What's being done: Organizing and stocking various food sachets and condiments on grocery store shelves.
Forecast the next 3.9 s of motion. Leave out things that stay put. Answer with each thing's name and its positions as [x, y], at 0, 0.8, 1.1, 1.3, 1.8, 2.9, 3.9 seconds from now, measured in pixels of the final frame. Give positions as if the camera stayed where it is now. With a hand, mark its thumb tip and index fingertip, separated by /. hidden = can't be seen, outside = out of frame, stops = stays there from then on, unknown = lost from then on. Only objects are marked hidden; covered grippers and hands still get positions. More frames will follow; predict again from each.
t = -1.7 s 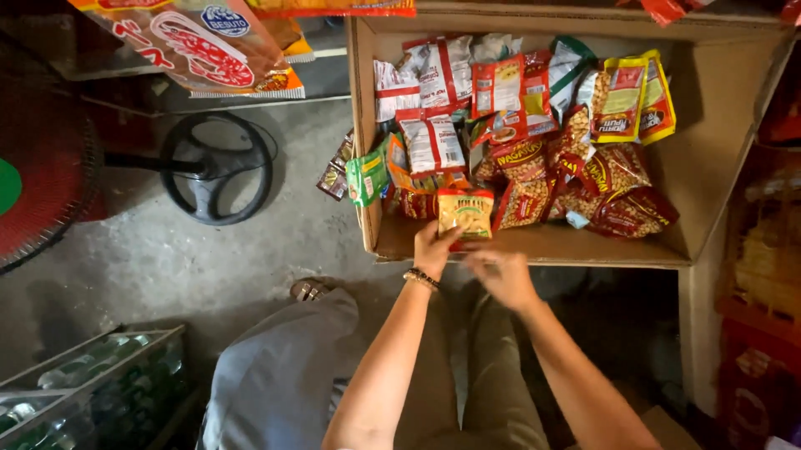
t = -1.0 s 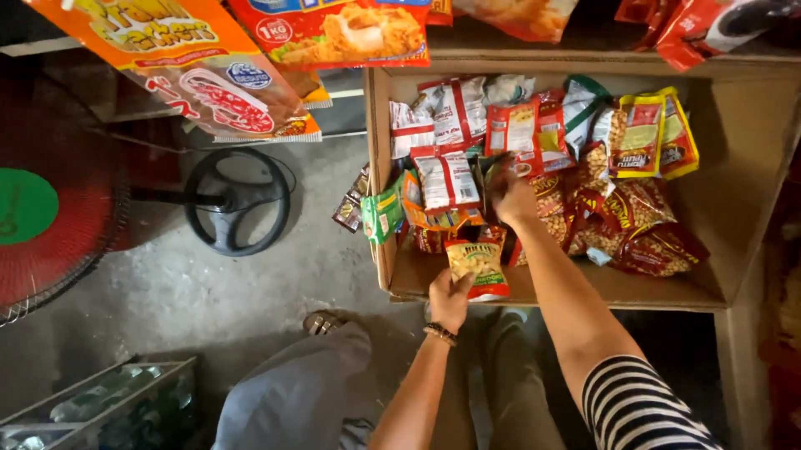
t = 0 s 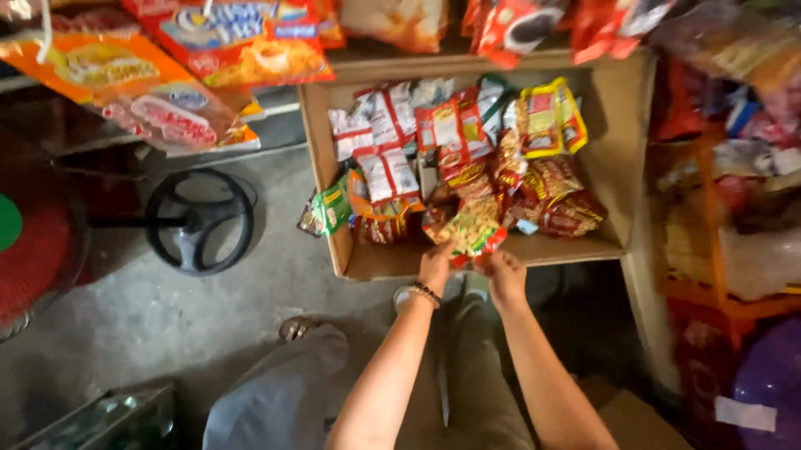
yellow and red Jolly mushroom pouch: [473, 238] [558, 188] stops
Jolly whole mushroom pouch with red edge: [476, 220] [592, 160] stops
green pineapple tidbits pouch: hidden hidden hidden hidden hidden [460, 307] outside
dark red peanut snack packet: [484, 212] [484, 212] [417, 226] [436, 236] stops
left hand: [452, 238]/[457, 237] [458, 283]/[446, 263] [455, 285]/[446, 261] [456, 284]/[447, 265] [457, 284]/[446, 264] [428, 292]/[440, 279] outside
right hand: [496, 252]/[493, 256] [495, 222]/[494, 214] [426, 234]/[426, 207] [458, 226]/[457, 212] [472, 217]/[490, 209] [485, 322]/[491, 335] outside

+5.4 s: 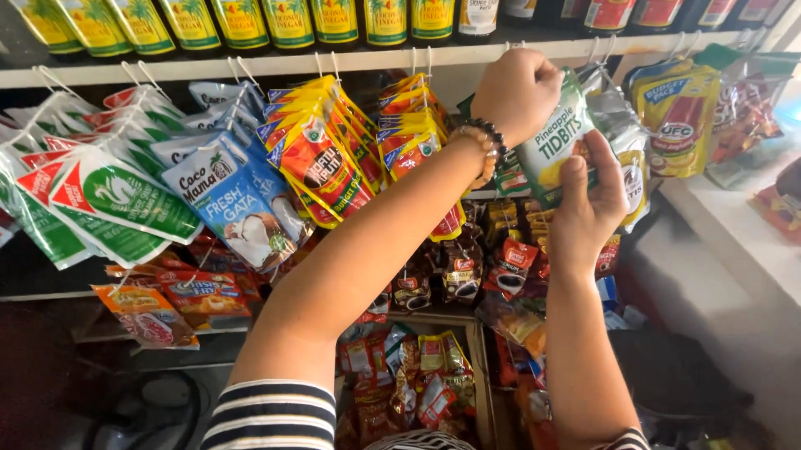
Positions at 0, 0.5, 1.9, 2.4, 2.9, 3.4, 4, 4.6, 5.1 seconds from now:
green pineapple tidbits pouch: [557, 140] [524, 152] hidden hidden hidden hidden hidden hidden hidden
green Del Monte tomato sauce pouch: hidden hidden [400, 436] hidden hidden hidden outside outside outside
left hand: [560, 74]/[549, 85] [500, 147]/[506, 136] outside outside outside outside outside outside outside
right hand: [572, 158]/[590, 135] [517, 201]/[549, 157] outside [415, 445]/[419, 439] [416, 442]/[414, 436] [406, 443]/[415, 442] outside outside outside

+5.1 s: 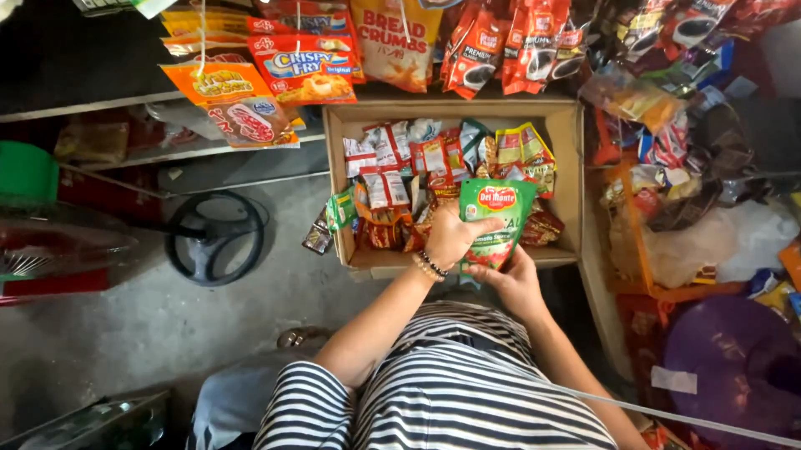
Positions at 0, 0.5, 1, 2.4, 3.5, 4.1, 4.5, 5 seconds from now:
yellow and red Jolly mushroom pouch: [524, 184] [524, 184] [524, 184] [495, 188] [447, 251] [507, 237] [597, 208] outside
green Del Monte tomato sauce pouch: [493, 222] [443, 262] [431, 271] [524, 140] stops
left hand: [500, 224]/[500, 209] [449, 248]/[446, 239] [441, 277]/[439, 266] [433, 257]/[432, 254] [450, 246]/[457, 238] [487, 226]/[489, 219] [603, 174]/[598, 181] outside
right hand: [476, 268]/[486, 243] [456, 263]/[451, 265] [437, 282]/[434, 276] [496, 183]/[505, 179] [456, 261]/[452, 252] [526, 237]/[540, 221] [655, 197]/[655, 192] outside

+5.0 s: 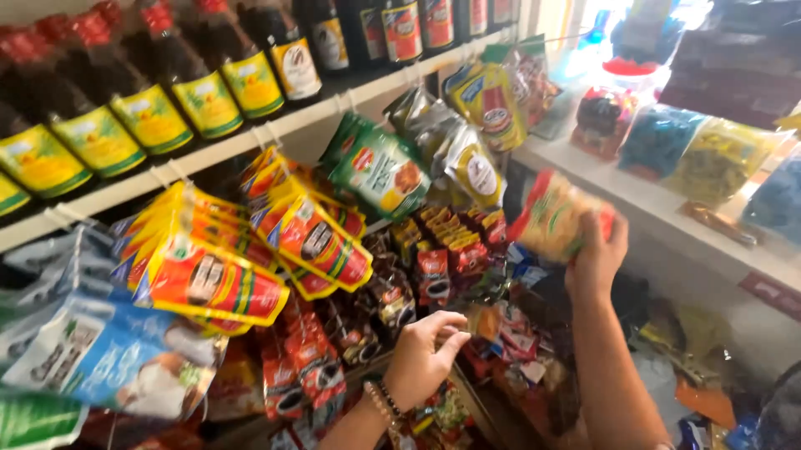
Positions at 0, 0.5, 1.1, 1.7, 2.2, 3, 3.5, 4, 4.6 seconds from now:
yellow and red Jolly mushroom pouch: [559, 219] [594, 98] [579, 78] [568, 65] [570, 76] [529, 86] hidden hidden hidden
left hand: [465, 333]/[462, 321] [522, 272]/[526, 241] [503, 279]/[505, 254] [560, 122]/[574, 86] [557, 86]/[564, 57] [552, 201]/[551, 172] [459, 375]/[465, 334] outside outside
right hand: [586, 213]/[589, 207] [619, 89]/[629, 84] [602, 72]/[610, 69] [587, 79]/[589, 71] [569, 80]/[575, 72] [554, 160]/[555, 160] [473, 305]/[476, 298] [422, 406]/[428, 401] outside

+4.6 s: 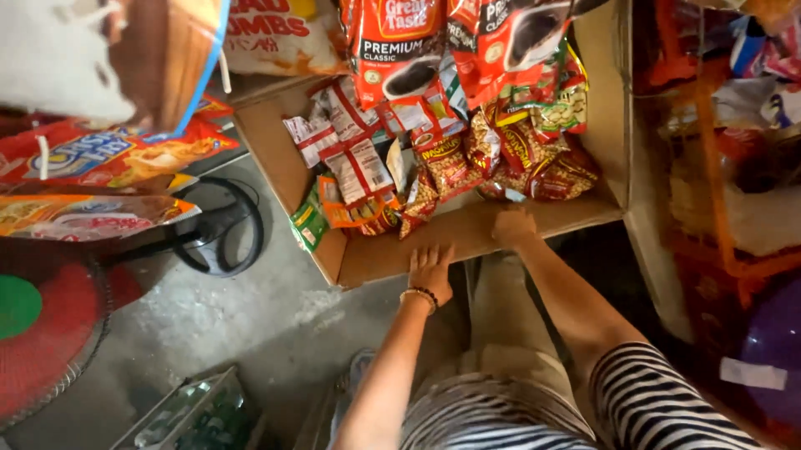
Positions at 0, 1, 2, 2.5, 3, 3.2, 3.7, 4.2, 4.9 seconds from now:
Jolly whole mushroom pouch with red edge: [562, 108] [562, 108] [546, 134] [455, 247] [506, 319] [577, 397] hidden hidden hidden
left hand: [446, 284]/[451, 245] [446, 290]/[449, 249] [449, 288]/[448, 248] [427, 238]/[429, 241] [471, 239]/[454, 238] [506, 233]/[486, 230] [665, 248]/[634, 220] outside unknown
right hand: [498, 230]/[504, 223] [528, 176]/[572, 175] [555, 153]/[557, 153] [474, 257]/[474, 253] [479, 245]/[485, 235] [515, 239]/[528, 231] [661, 219]/[684, 207] outside unknown

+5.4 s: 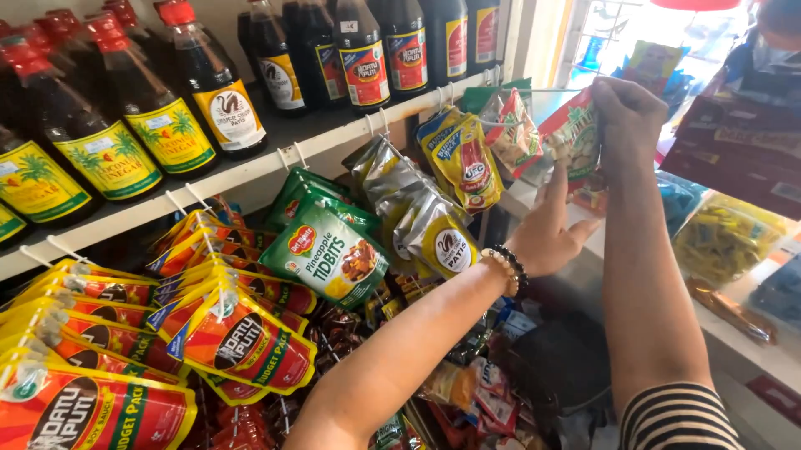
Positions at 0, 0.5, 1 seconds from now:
Jolly whole mushroom pouch with red edge: [573, 138] [566, 133] [540, 144]
left hand: [593, 222]/[555, 152] [584, 212]/[543, 150] [593, 244]/[549, 180]
right hand: [603, 86]/[599, 81] [604, 92]/[594, 83] [570, 108]/[564, 100]

